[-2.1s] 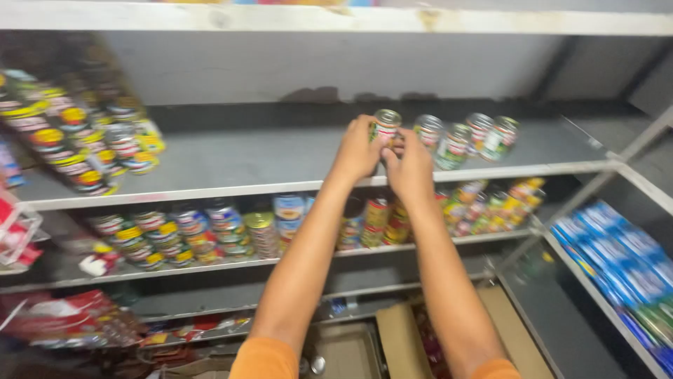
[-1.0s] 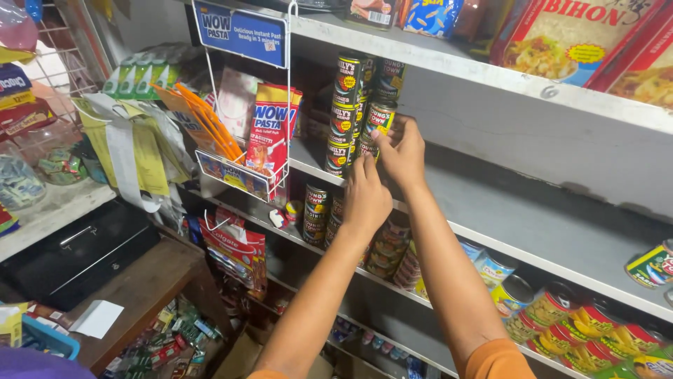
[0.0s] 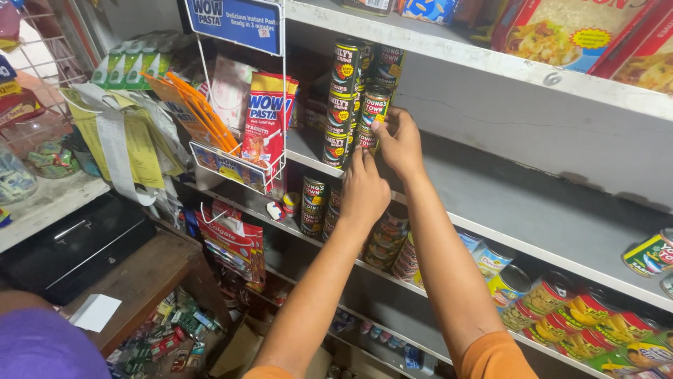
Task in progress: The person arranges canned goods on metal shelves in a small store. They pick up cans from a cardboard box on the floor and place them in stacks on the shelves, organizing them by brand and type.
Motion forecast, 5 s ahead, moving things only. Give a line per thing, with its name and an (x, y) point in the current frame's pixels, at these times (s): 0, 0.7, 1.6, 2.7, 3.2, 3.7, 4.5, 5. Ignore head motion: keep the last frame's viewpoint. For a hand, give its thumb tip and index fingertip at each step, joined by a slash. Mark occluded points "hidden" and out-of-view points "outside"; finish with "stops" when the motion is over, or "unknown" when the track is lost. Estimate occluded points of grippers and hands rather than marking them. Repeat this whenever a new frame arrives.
green Young's Town sardine can: outside outside (592, 215) (387, 71) (379, 70) (380, 66) hidden hidden
green Young's Town sardine can: outside outside outside hidden hidden hidden outside (640, 261)
left hand: (377, 178)/(364, 150) (573, 240)/(566, 213) (574, 222)/(578, 199) (384, 164)/(367, 130) (386, 176)/(363, 139) (388, 179)/(361, 141) (666, 286)/(664, 252) outside/(671, 245)
right hand: (373, 124)/(383, 110) (623, 220)/(653, 204) (584, 238)/(616, 220) (384, 83)/(401, 64) (375, 81)/(393, 69) (379, 82)/(389, 68) outside outside

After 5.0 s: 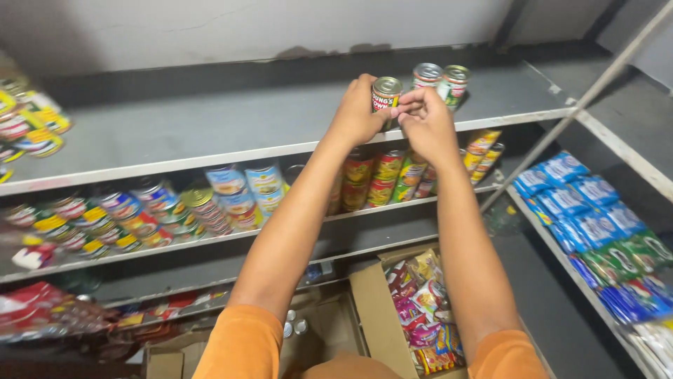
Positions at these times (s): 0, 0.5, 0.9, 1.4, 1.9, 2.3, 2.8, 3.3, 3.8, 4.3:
green Young's Town sardine can: (385, 101) (254, 112) (116, 136) (60, 141) (93, 134) (59, 144) (7, 146) (15, 148) (8, 150) outside
left hand: (395, 110)/(375, 80) (249, 116)/(237, 80) (116, 149)/(78, 116) (48, 164)/(20, 147) (49, 166)/(22, 152) (41, 172)/(18, 155) (21, 172)/outside outside outside outside
right hand: (402, 116)/(403, 98) (266, 122)/(260, 87) (137, 152)/(104, 109) (70, 166)/(51, 120) (121, 123)/(98, 105) (99, 149)/(81, 124) (52, 161)/(43, 138) (37, 163)/(40, 141) (29, 166)/(36, 141) (23, 169)/(30, 142)

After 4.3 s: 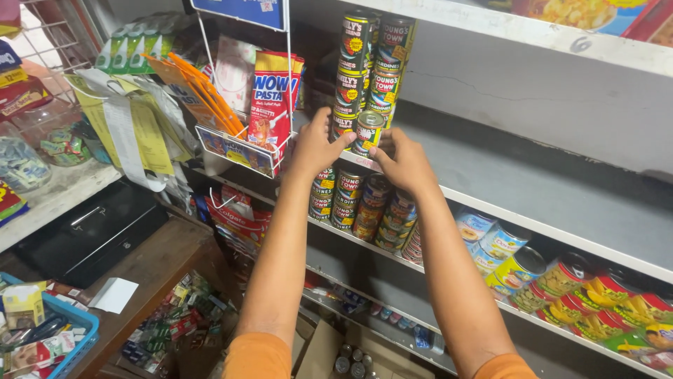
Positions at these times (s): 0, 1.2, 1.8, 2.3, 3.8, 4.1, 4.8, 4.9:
green Young's Town sardine can: hidden outside outside (600, 173) (381, 96) stops
left hand: (353, 135)/(337, 113) outside outside (592, 185)/(589, 150) (364, 116)/(364, 100) (372, 117)/(370, 106) outside outside
right hand: (372, 151)/(381, 136) outside outside (590, 194)/(613, 166) (374, 116)/(392, 94) (385, 124)/(406, 101) outside outside

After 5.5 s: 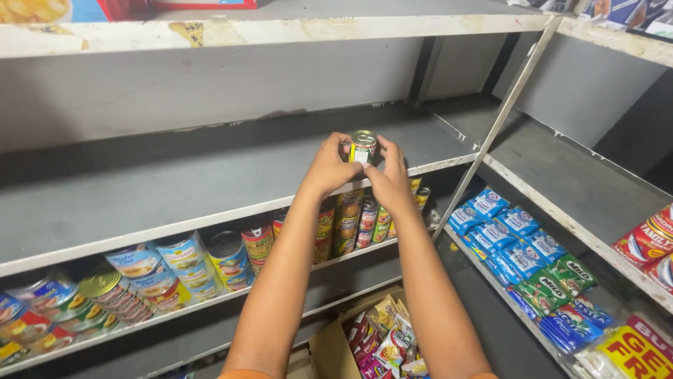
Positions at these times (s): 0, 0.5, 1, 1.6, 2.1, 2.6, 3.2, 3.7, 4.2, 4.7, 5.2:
green Young's Town sardine can: (363, 151) (361, 149) (362, 148) (362, 147) (254, 152) outside outside outside outside outside hidden
left hand: (362, 165)/(350, 140) (365, 166)/(352, 134) (364, 169)/(357, 146) (359, 165)/(361, 141) (251, 175)/(234, 138) outside outside outside outside (8, 230)/outside (401, 223)/(393, 200)
right hand: (368, 164)/(380, 137) (374, 158)/(378, 146) (371, 162)/(374, 149) (367, 162)/(374, 148) (266, 169)/(266, 147) outside outside outside outside (23, 232)/(38, 178) (421, 212)/(456, 186)

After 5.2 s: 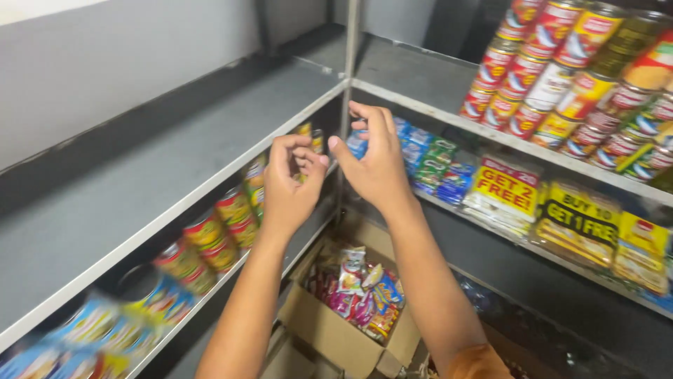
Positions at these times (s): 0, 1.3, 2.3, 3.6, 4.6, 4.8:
pair of red Family's sardine cans: (484, 86) (493, 64) (440, 131) (513, 80) (492, 95) (470, 112)
red Family's sardine can: (519, 16) (519, 16) (519, 16) (510, 15) (484, 22) (466, 43)
left hand: (322, 159)/(305, 142) (479, 92)/(472, 76) (426, 154)/(418, 134) (516, 17)/outside (487, 25)/(476, 20) (472, 52)/(456, 45)
right hand: (335, 140)/(353, 103) (466, 124)/(477, 103) (440, 128)/(423, 122) (511, 77)/(502, 75) (482, 94)/(468, 94) (460, 109)/(446, 110)

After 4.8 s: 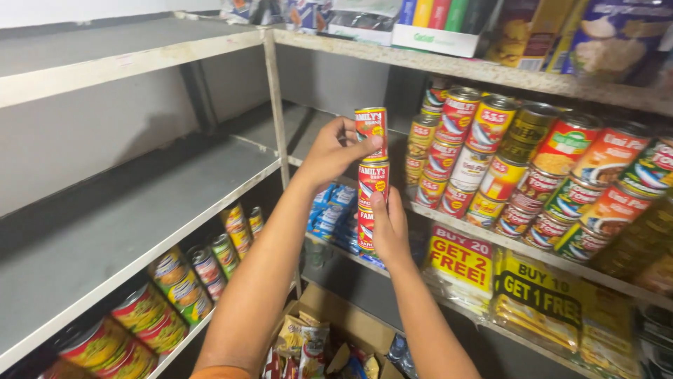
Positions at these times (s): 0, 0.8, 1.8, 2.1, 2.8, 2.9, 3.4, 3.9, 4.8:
pair of red Family's sardine cans: (372, 205) (248, 251) outside outside outside outside hidden hidden hidden
red Family's sardine can: (371, 134) (214, 181) hidden hidden hidden hidden hidden hidden hidden
left hand: (379, 142)/(368, 133) (233, 205)/(234, 184) outside unknown
right hand: (377, 193)/(369, 191) (254, 231)/(242, 225) outside unknown

